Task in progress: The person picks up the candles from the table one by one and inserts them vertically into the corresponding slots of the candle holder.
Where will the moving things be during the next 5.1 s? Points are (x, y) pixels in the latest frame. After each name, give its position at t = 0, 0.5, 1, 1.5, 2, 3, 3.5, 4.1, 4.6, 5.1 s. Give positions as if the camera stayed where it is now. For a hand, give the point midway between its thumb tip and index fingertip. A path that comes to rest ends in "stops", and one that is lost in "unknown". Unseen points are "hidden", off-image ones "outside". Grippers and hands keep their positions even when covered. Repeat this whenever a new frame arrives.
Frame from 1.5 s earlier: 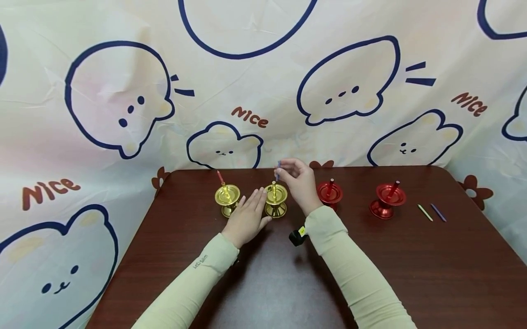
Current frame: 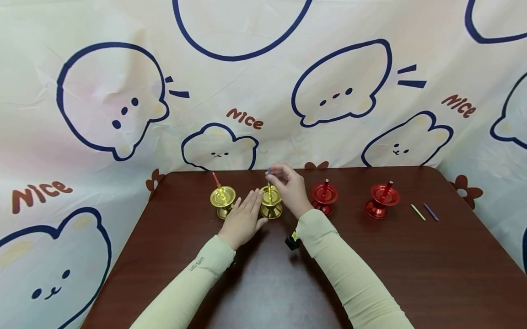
right hand: (262, 172) (262, 173) (263, 174) (272, 175) (295, 180) (365, 194) (391, 199) (407, 199) (407, 201) (408, 204)

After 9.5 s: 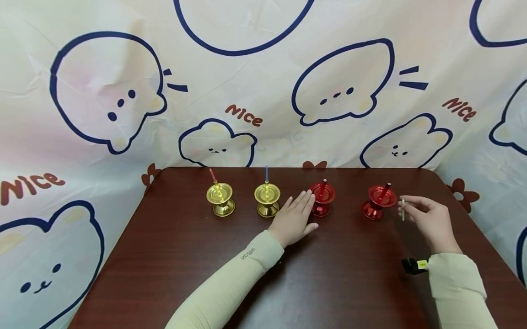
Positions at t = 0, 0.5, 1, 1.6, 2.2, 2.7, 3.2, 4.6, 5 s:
green candle: (403, 210) (392, 207) (380, 202) (365, 196) (356, 187) (347, 182) (341, 178) (330, 171) (329, 172)
right hand: (397, 199) (387, 195) (374, 192) (359, 187) (350, 178) (342, 173) (337, 170) (326, 165) (325, 165)

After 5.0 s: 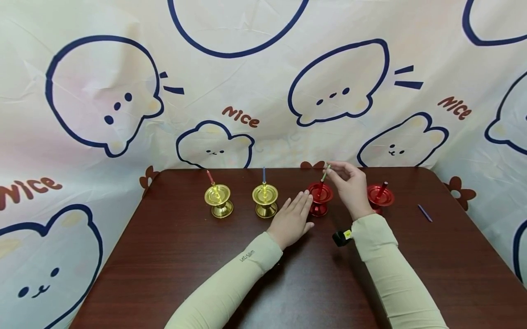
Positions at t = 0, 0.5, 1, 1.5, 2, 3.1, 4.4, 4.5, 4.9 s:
right hand: (322, 165) (318, 166) (317, 167) (316, 169) (317, 169) (340, 178) (404, 191) (405, 191) (408, 196)

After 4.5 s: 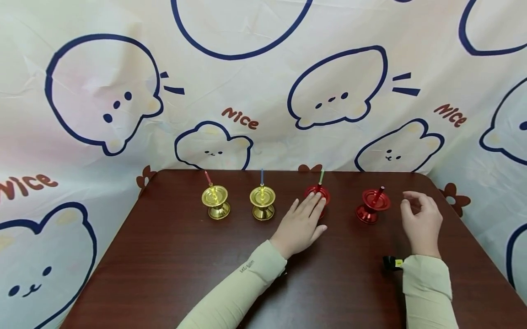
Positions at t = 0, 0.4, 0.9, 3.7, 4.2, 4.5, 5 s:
left hand: (321, 213) (338, 217) (353, 218) (364, 217) (365, 219) unknown

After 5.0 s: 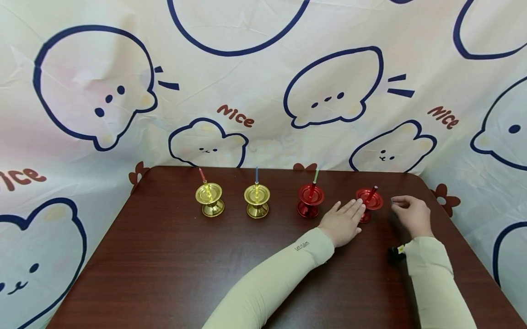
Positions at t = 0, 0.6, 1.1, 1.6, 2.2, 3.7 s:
purple candle: (394, 206) (391, 200) (391, 194) (391, 189) (391, 183) (380, 181)
right hand: (387, 201) (386, 194) (389, 186) (389, 180) (389, 175) (380, 174)

